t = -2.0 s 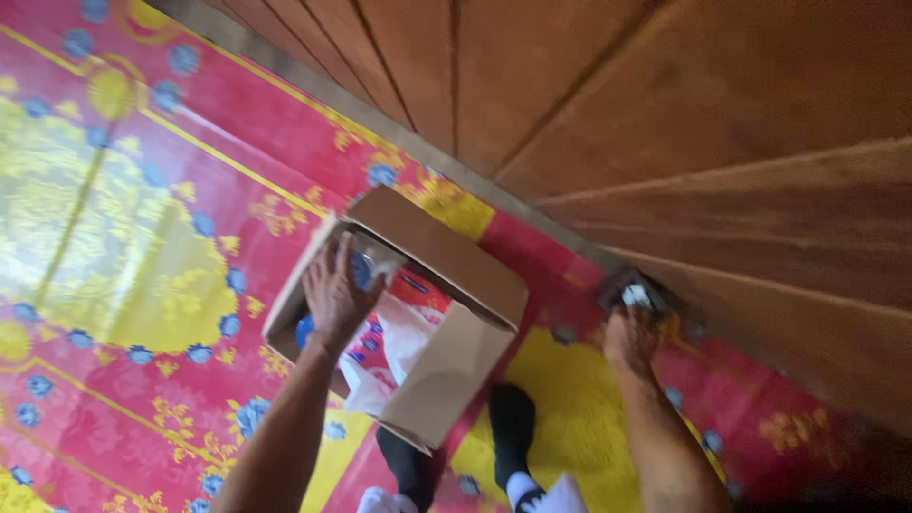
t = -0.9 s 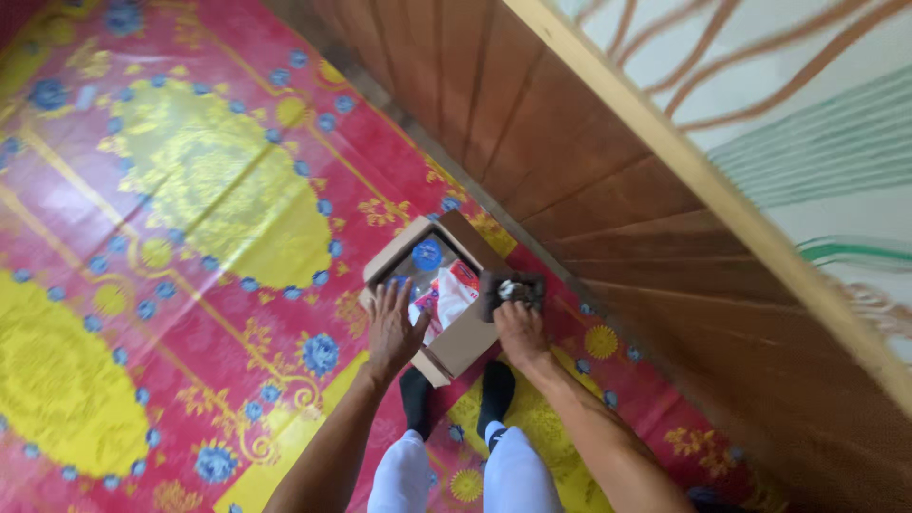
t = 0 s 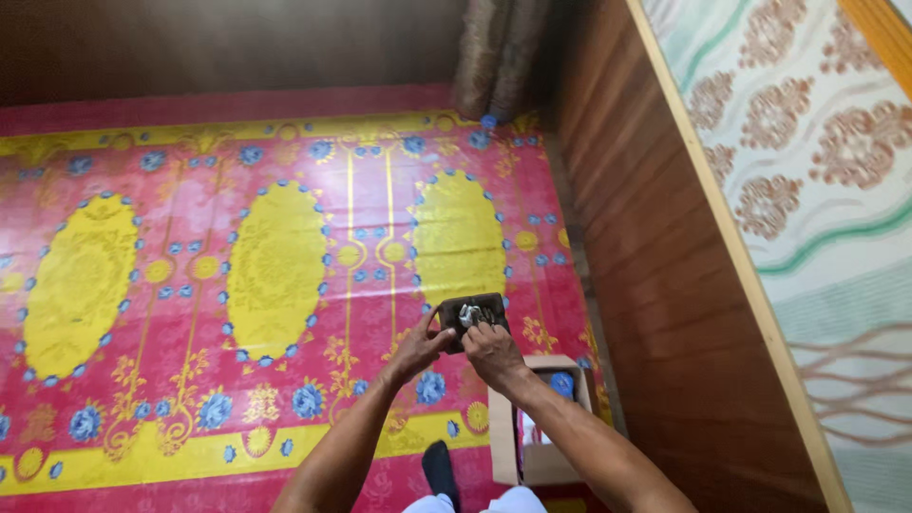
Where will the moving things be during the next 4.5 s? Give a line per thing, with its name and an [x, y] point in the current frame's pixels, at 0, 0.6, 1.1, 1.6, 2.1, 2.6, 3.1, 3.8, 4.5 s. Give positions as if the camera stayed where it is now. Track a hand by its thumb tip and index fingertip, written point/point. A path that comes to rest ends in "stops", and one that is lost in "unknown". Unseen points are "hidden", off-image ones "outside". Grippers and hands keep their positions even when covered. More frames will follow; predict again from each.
dark square ashtray: [472, 318] [413, 205] [390, 104] [359, 14] outside outside outside outside outside
left hand: [452, 334]/[441, 307] [402, 220]/[395, 204] [381, 121]/[375, 114] [346, 22]/[345, 18] outside outside outside outside outside
right hand: [474, 349]/[474, 347] [418, 231]/[415, 227] [401, 110]/[396, 100] [382, 8]/outside outside outside outside outside outside

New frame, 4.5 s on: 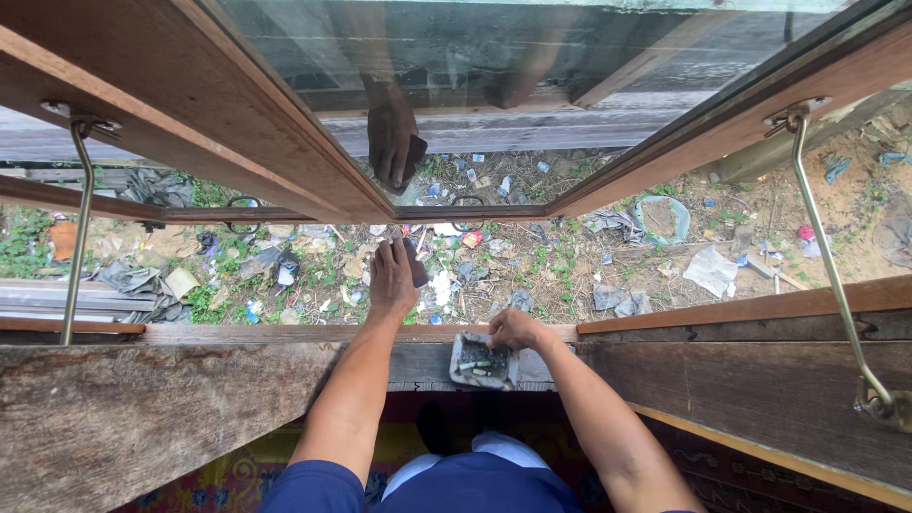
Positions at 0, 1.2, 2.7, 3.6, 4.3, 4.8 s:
dark square ashtray: [408, 264] [448, 273] [437, 264] [436, 264] [424, 269] [413, 319]
light gray square ashtray: [483, 361] [472, 264] [473, 251] [483, 246] [484, 261] [490, 287]
left hand: [413, 290]/[394, 236] [443, 299]/[441, 244] [433, 291]/[430, 235] [441, 288]/[429, 234] [439, 288]/[394, 241] [435, 335]/[401, 287]
right hand: [490, 343]/[492, 337] [484, 278]/[487, 273] [479, 270]/[482, 267] [484, 261]/[486, 261] [496, 257]/[503, 260] [506, 289]/[518, 262]

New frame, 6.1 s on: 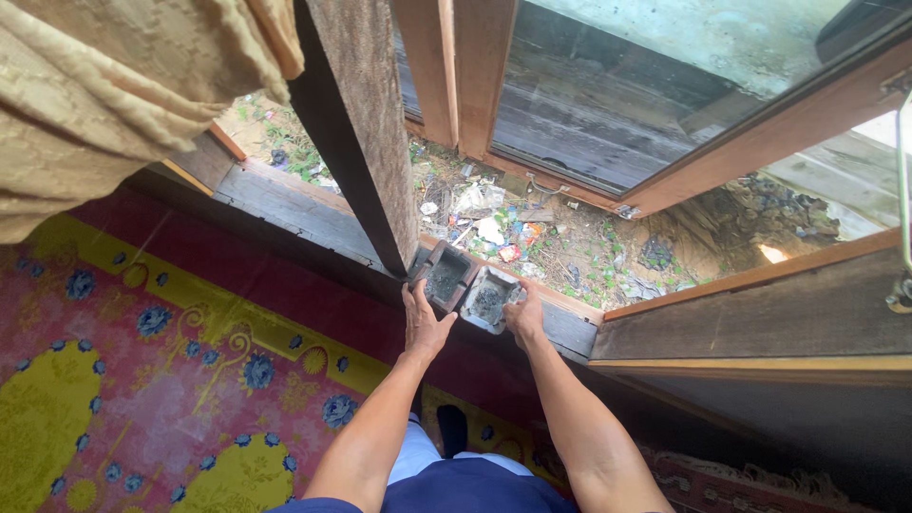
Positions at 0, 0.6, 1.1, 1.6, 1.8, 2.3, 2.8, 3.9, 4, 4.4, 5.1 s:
left hand: [456, 315]/[420, 277] [436, 313]/[395, 276] [358, 339]/[318, 320] [232, 435]/[180, 431] [186, 490]/[129, 497] outside outside outside outside outside outside
right hand: [504, 309]/[517, 282] [500, 279]/[511, 262] [396, 305]/[395, 290] [274, 391]/[257, 359] [226, 441]/[198, 411] outside outside outside outside outside outside

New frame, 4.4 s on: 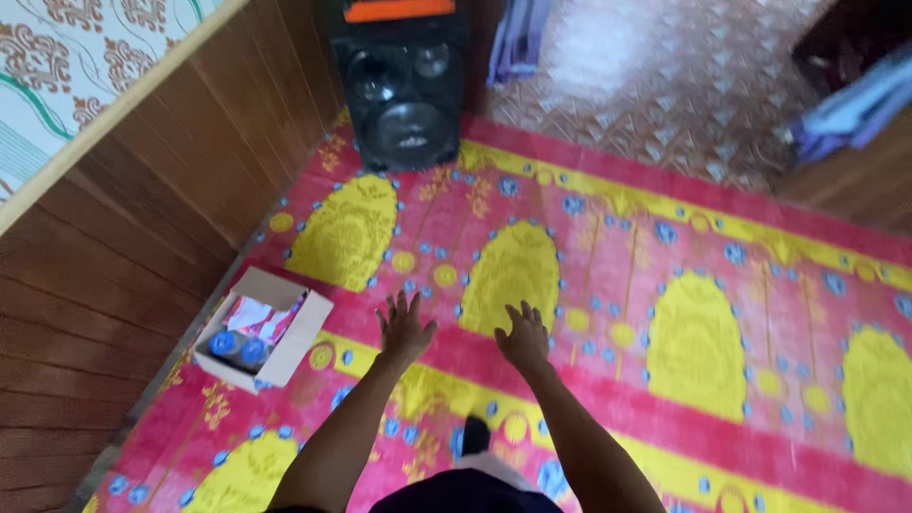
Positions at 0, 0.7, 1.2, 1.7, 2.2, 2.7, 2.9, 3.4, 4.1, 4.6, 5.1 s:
large black speaker with amplifier and microphone tray: [402, 86] [402, 86] [402, 86] [402, 86] [402, 86] [402, 86] [402, 86] [409, 92] [417, 104] [421, 118] [423, 119]
left hand: [436, 323]/[415, 292] [402, 185]/[383, 169] [381, 98]/[364, 89] [364, 32]/[346, 24] [349, 8]/[335, 5] [355, 6]/[343, 6] [353, 4]/[345, 4] outside [339, 23]/[330, 29] stops
right hand: [498, 331]/[510, 303] [463, 196]/[469, 178] [446, 121]/[451, 108] [431, 27]/[435, 16] outside outside outside outside outside outside/[465, 26] outside/[461, 20]

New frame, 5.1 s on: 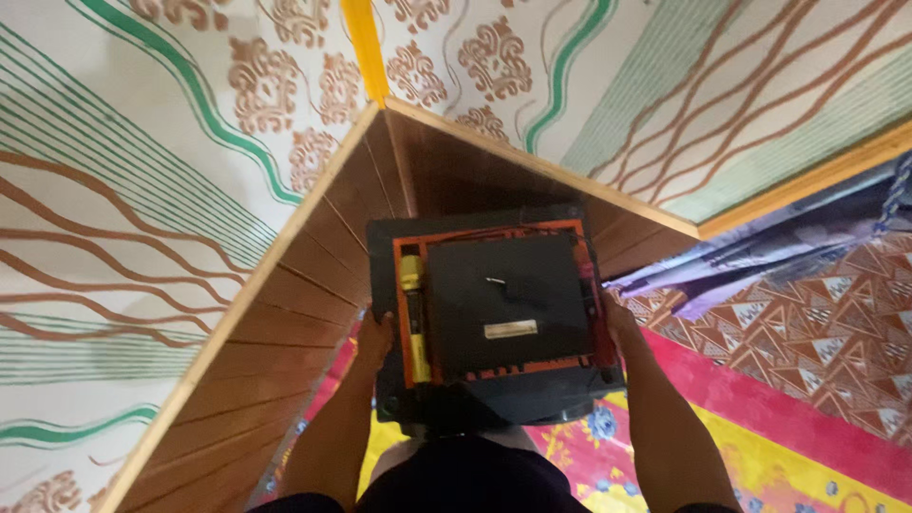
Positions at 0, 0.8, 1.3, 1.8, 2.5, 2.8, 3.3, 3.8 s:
large black speaker with amplifier and microphone tray: [494, 316] [495, 323] [487, 307] [481, 288] [466, 285] [465, 277] [467, 273] [454, 268]
left hand: [390, 309]/[376, 297] [385, 296]/[370, 286] [373, 265]/[366, 254] [372, 222]/[365, 217] [373, 200]/[364, 194] [370, 210]/[360, 204] [366, 212]/[357, 216] [358, 220]/[355, 210]
right hand: [598, 286]/[593, 294] [597, 291]/[586, 308] [587, 295]/[576, 309] [569, 289]/[555, 309] [551, 290]/[540, 305] [549, 298]/[539, 311] [576, 229]/[580, 237] [508, 177]/[511, 192]

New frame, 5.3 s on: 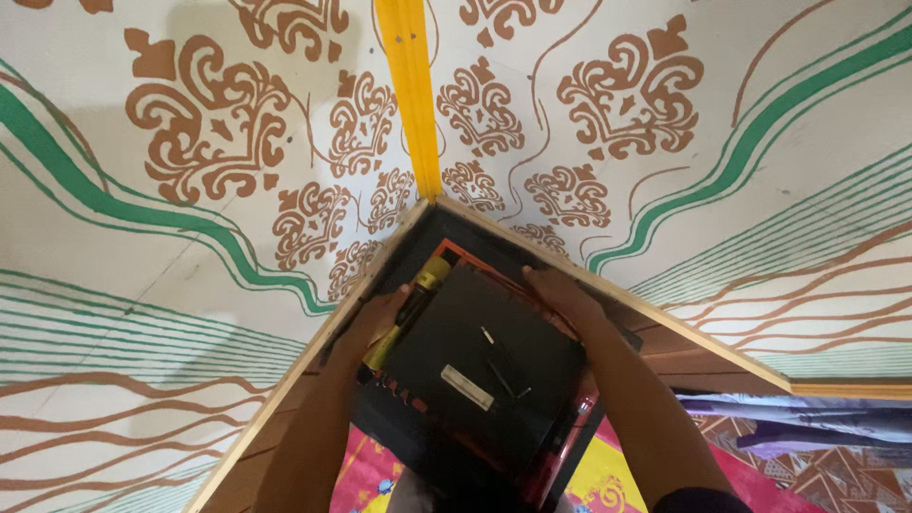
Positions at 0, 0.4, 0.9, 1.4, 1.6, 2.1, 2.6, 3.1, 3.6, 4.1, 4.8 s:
large black speaker with amplifier and microphone tray: [473, 363] [478, 367] [473, 356] [472, 366] [472, 366] [474, 364] [480, 356] [471, 356] [472, 355] [473, 350] [475, 344]
left hand: [408, 285]/[405, 299] [393, 283]/[389, 287] [389, 288]/[383, 303] [382, 302]/[380, 314] [383, 306]/[379, 316] [386, 311]/[381, 314] [393, 298]/[392, 305] [399, 299]/[400, 309] [399, 297]/[400, 310] [399, 297]/[401, 312] [389, 295]/[387, 296]
right hand: [525, 267]/[530, 301] [520, 273]/[531, 288] [522, 266]/[530, 271] [517, 272]/[524, 288] [511, 269]/[516, 290] [528, 272]/[534, 283] [531, 274]/[538, 274] [521, 264]/[529, 264] [529, 266]/[537, 280] [537, 268]/[543, 293] [582, 290]/[585, 295]

